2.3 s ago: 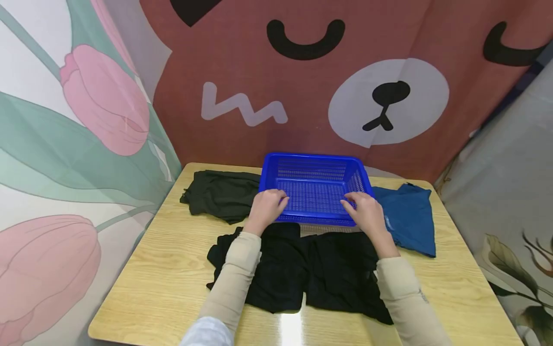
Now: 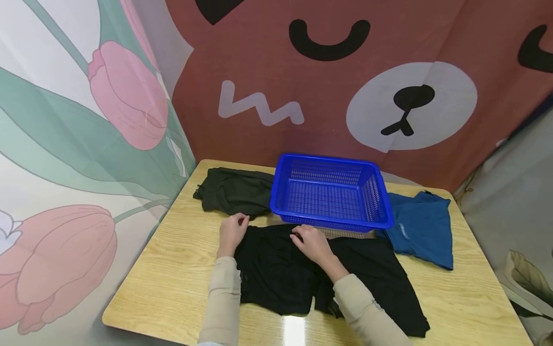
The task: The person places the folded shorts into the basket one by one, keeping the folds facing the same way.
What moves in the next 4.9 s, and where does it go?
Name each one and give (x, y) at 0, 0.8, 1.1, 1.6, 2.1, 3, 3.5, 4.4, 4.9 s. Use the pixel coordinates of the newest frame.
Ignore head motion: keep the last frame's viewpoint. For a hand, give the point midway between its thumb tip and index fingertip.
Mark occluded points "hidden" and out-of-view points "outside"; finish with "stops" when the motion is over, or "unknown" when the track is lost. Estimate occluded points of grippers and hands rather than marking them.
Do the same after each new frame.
left hand: (250, 219) (242, 214) (241, 212) (240, 211) (234, 209) (225, 216) (221, 211) (226, 198) (227, 200)
right hand: (294, 236) (280, 234) (277, 234) (273, 232) (273, 231) (272, 232) (272, 234) stops

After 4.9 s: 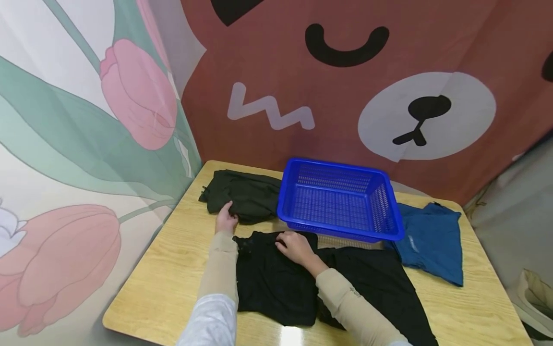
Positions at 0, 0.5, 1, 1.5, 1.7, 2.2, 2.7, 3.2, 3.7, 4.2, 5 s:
left hand: (231, 202) (235, 206) (228, 201) (230, 205) (232, 208) (227, 207) (223, 203) (222, 199) (220, 199) (220, 202) (221, 208)
right hand: (278, 244) (278, 245) (278, 246) (277, 246) (277, 246) (274, 241) (274, 226) (277, 222) (272, 218) (270, 211) (267, 201)

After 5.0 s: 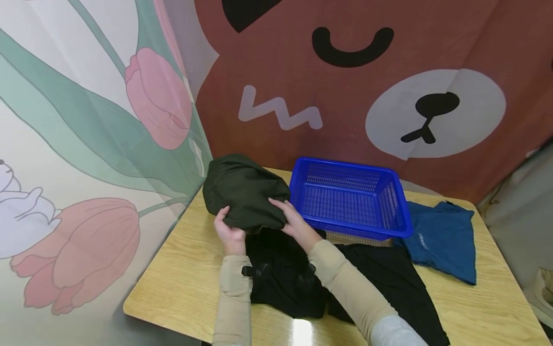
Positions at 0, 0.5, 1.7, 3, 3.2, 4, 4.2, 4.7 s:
dark green folded shorts: (245, 193) (253, 194) (270, 180) (307, 187) (314, 188) (340, 187) (344, 187) (354, 183)
left hand: (232, 203) (235, 207) (269, 206) (252, 188) (258, 183) (298, 172) (302, 173) (312, 174)
right hand: (275, 197) (283, 179) (290, 160) (356, 178) (363, 182) (388, 182) (392, 182) (400, 176)

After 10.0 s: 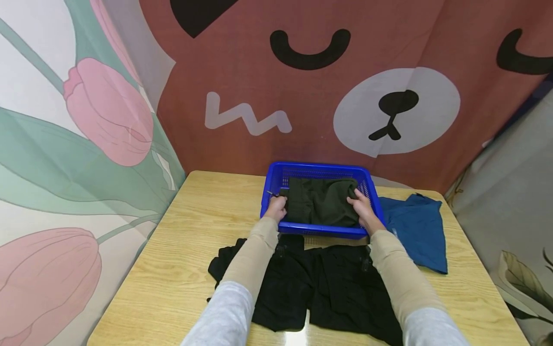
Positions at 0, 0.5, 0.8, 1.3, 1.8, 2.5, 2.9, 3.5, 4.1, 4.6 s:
right hand: (354, 192) (353, 193) (357, 195) (332, 205) (333, 214) (342, 218) (340, 217) (341, 209) stops

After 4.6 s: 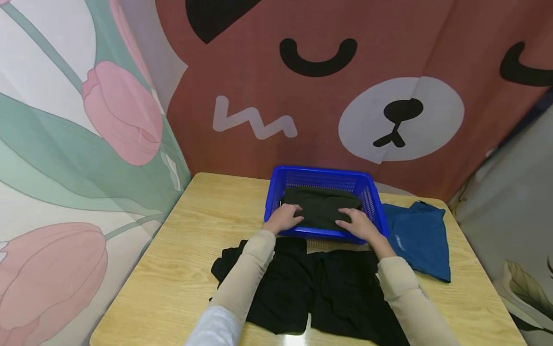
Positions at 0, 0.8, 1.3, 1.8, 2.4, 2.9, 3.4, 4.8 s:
left hand: (305, 215) (301, 216) (297, 217) (290, 218) (272, 221) (263, 226) (254, 230) (233, 245)
right hand: (341, 216) (339, 225) (338, 228) (333, 231) (328, 236) (322, 243) (315, 251) (307, 259)

